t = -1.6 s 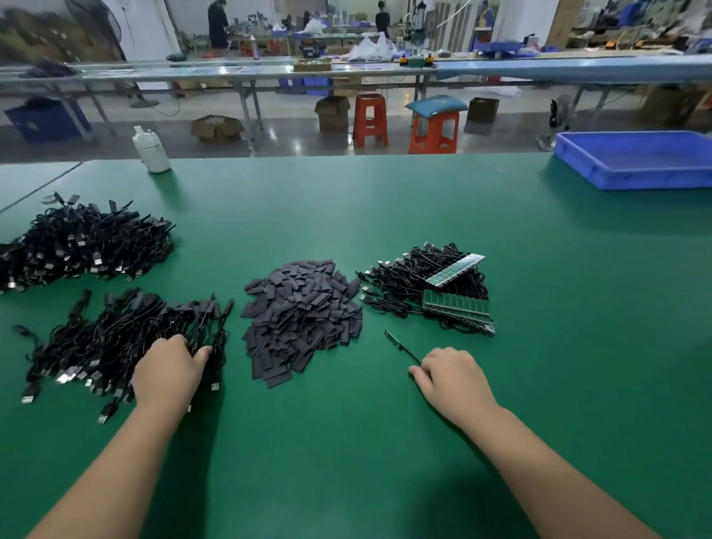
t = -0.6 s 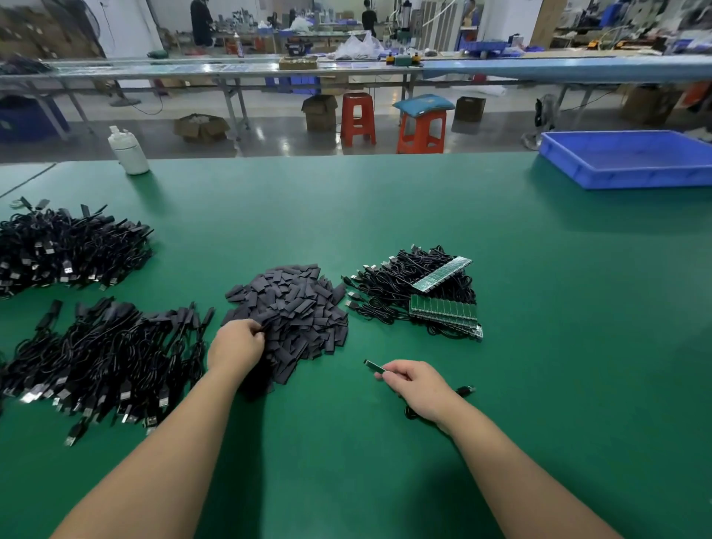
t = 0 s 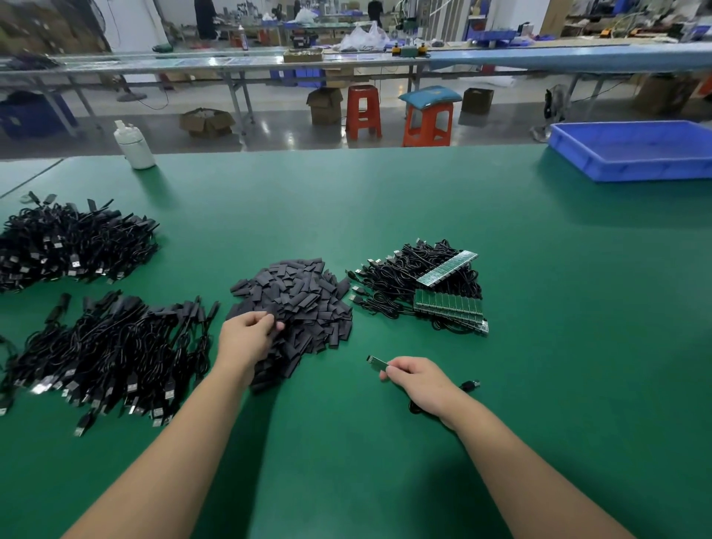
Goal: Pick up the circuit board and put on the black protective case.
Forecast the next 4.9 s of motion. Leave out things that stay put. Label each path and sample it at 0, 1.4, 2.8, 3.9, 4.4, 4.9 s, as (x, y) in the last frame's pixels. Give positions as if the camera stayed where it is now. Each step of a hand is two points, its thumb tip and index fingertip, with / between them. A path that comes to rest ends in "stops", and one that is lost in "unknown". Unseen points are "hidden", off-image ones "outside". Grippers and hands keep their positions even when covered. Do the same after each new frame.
black USB cable with small circuit board: (416, 405) (424, 409) (419, 415) (447, 429) (439, 426) (378, 383)
black protective sleeve: (270, 323) (355, 376) (368, 385) (373, 388) (369, 381) (373, 381)
left hand: (269, 317)/(278, 318) (355, 380)/(361, 364) (364, 390)/(378, 378) (374, 394)/(377, 381) (368, 384)/(368, 371) (362, 395)/(370, 379)
right hand: (386, 368)/(377, 380) (388, 366)/(385, 390) (377, 378)/(383, 405) (379, 378)/(380, 399) (382, 380)/(375, 390) (383, 380)/(390, 400)

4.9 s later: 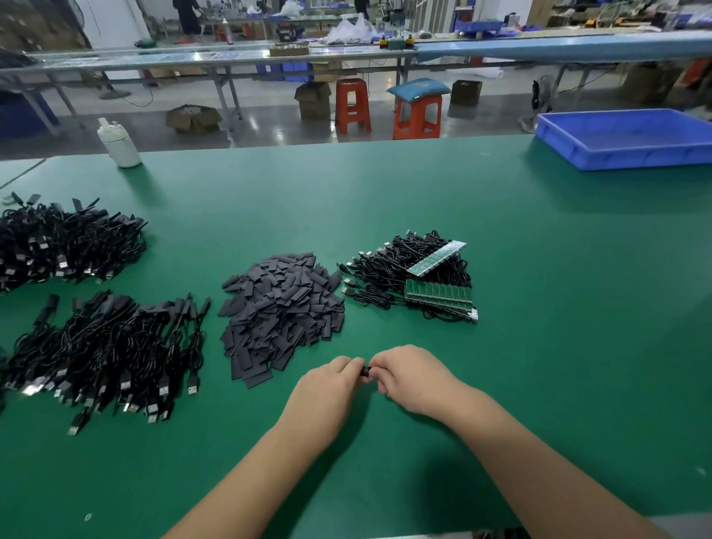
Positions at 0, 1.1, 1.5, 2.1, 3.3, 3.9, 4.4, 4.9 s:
black USB cable with small circuit board: (369, 371) (360, 356) (175, 315) hidden hidden hidden hidden hidden
black protective sleeve: (365, 370) (373, 296) (171, 277) hidden hidden hidden hidden hidden
circuit board panel with attached black cables: (427, 260) (427, 260) (427, 260) (427, 260) (417, 263) (423, 146) (460, 315) (462, 326)
left hand: (354, 384)/(362, 368) (360, 369)/(363, 373) (177, 329)/(162, 323) (203, 352)/(202, 327) (346, 347)/(340, 333) (346, 349)/(339, 335) (343, 351)/(337, 336) (416, 308)/(420, 300)
right hand: (374, 369)/(382, 387) (356, 322)/(355, 312) (422, 365)/(426, 343) (426, 367)/(427, 344) (436, 263)/(415, 249) (426, 113)/(433, 109) (415, 275)/(434, 289) (412, 289)/(437, 299)

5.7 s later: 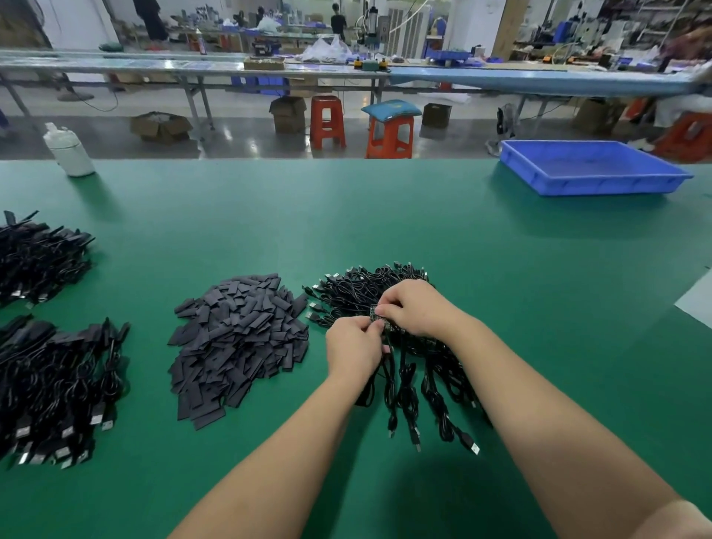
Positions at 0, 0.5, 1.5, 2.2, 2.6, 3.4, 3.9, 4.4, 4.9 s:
circuit board panel with attached black cables: (423, 361) (406, 349) (414, 346) stops
black USB cable with small circuit board: (368, 383) (348, 382) (358, 422) (361, 429) (361, 433) (362, 445) (361, 442) (354, 442) (352, 440)
black protective sleeve: hidden hidden hidden (292, 378) (292, 391) (308, 399) (310, 400) (312, 399) (315, 395)
left hand: (376, 321)/(377, 342) (357, 332)/(341, 351) (249, 336)/(261, 325) (295, 383)/(298, 367) (291, 393)/(300, 388) (304, 403)/(315, 399) (306, 392)/(310, 406) (308, 400)/(313, 392) (315, 397)/(316, 389)
right hand: (376, 306)/(377, 315) (386, 297)/(383, 283) (331, 379)/(325, 376) (329, 390)/(324, 385) (326, 398)/(318, 388) (319, 408)/(313, 395) (322, 406)/(315, 395) (320, 399)/(318, 402) (323, 393)/(319, 397)

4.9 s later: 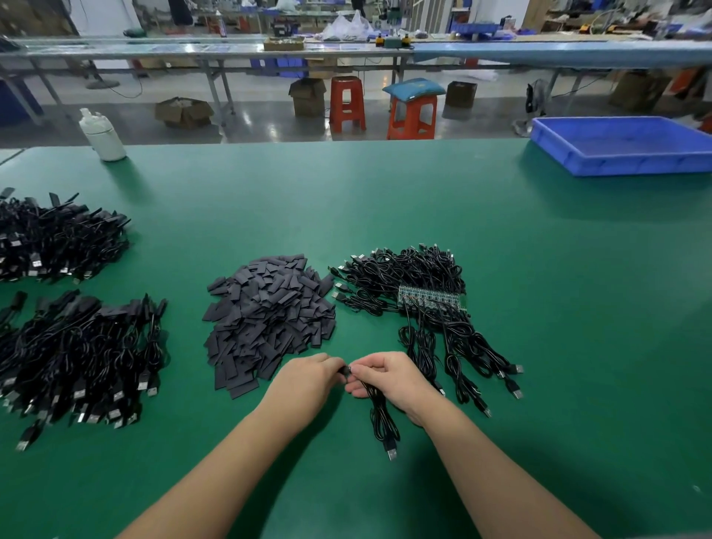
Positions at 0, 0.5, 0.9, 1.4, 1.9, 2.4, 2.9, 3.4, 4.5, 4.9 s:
circuit board panel with attached black cables: (443, 326) (443, 326) (443, 326) (443, 326) (428, 325) (428, 323) (434, 328) (439, 333) (442, 328) (442, 328)
black USB cable with small circuit board: (380, 415) (383, 419) (382, 419) (347, 389) (153, 339) hidden hidden hidden hidden hidden
black protective sleeve: (344, 370) (346, 376) (341, 354) (332, 323) (157, 310) hidden hidden hidden hidden hidden
left hand: (344, 372)/(345, 365) (335, 381)/(344, 371) (330, 378)/(342, 368) (348, 364)/(353, 364) (152, 352)/(145, 361) (182, 326)/(183, 320) (405, 301)/(402, 307) (405, 293)/(403, 314) (336, 339)/(332, 349) (262, 331)/(250, 328)
right hand: (351, 369)/(348, 372) (351, 376)/(348, 380) (347, 377)/(346, 381) (334, 339)/(333, 343) (428, 294)/(426, 279) (417, 304)/(423, 283) (419, 293)/(421, 292) (412, 280)/(408, 287) (343, 352)/(336, 356) (347, 362)/(346, 355)

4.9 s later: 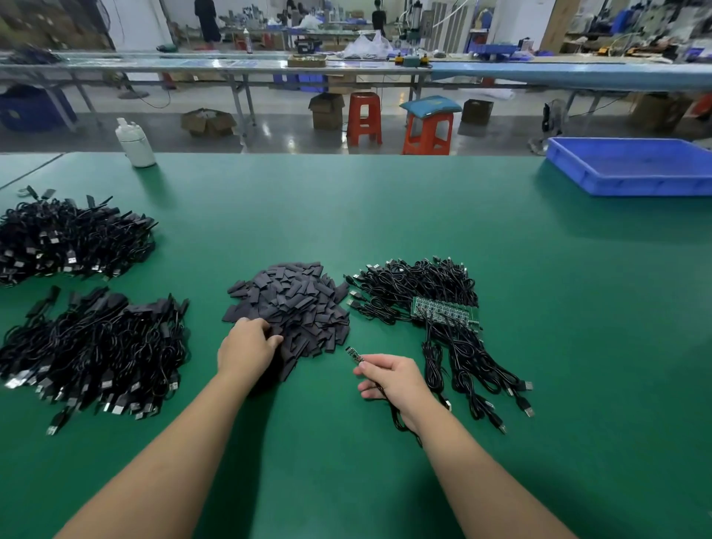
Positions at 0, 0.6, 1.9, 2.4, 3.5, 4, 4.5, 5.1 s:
black USB cable with small circuit board: (394, 409) (397, 414) (400, 418) (404, 421) (394, 413) (393, 416) (367, 385) (215, 362)
black protective sleeve: hidden (321, 357) (343, 375) (353, 381) (354, 377) (353, 375) (386, 325) hidden
left hand: (279, 334)/(267, 330) (327, 360)/(330, 347) (327, 376)/(349, 366) (352, 380)/(357, 377) (340, 383)/(352, 370) (341, 381)/(355, 365) (371, 379)/(364, 374) (226, 332)/(216, 326)
right hand: (360, 368)/(359, 361) (361, 375)/(360, 370) (361, 381)/(357, 378) (361, 385)/(355, 378) (362, 379)/(351, 373) (358, 380)/(352, 375) (378, 342)/(377, 335) (411, 317)/(401, 313)

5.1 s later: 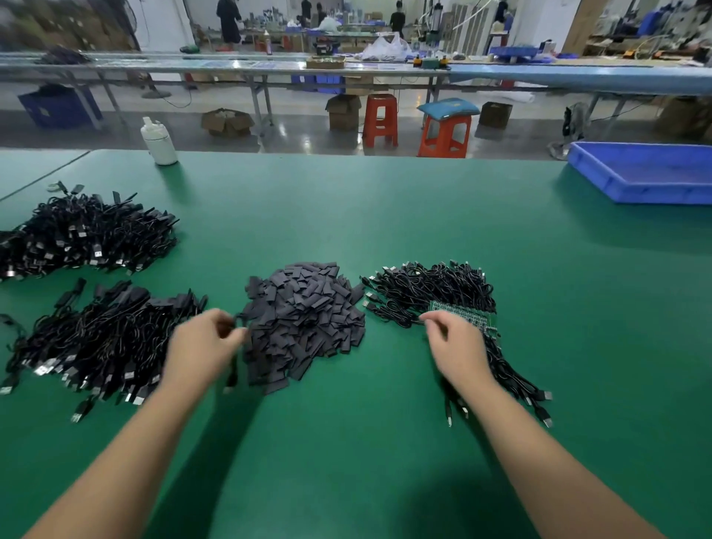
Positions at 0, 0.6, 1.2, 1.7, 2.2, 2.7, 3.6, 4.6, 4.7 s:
circuit board panel with attached black cables: (476, 331) (458, 337) (457, 340) (465, 343) (477, 355) (471, 357) (513, 298) (473, 318) (473, 318)
black USB cable with small circuit board: hidden hidden hidden hidden hidden hidden (421, 326) (415, 356) (417, 368)
left hand: (245, 329)/(236, 323) (215, 316)/(203, 306) (418, 340)/(414, 327) (456, 350)/(435, 336) (448, 326)/(439, 346) (438, 317)/(430, 344) (391, 312)/(401, 318) (398, 322)/(392, 334) (393, 323)/(388, 338)
right hand: (429, 321)/(419, 317) (455, 318)/(460, 294) (446, 322)/(452, 293) (469, 321)/(477, 302) (451, 315)/(447, 318) (448, 304)/(446, 316) (527, 236)/(518, 243) (413, 308)/(392, 316) (400, 324)/(386, 320)

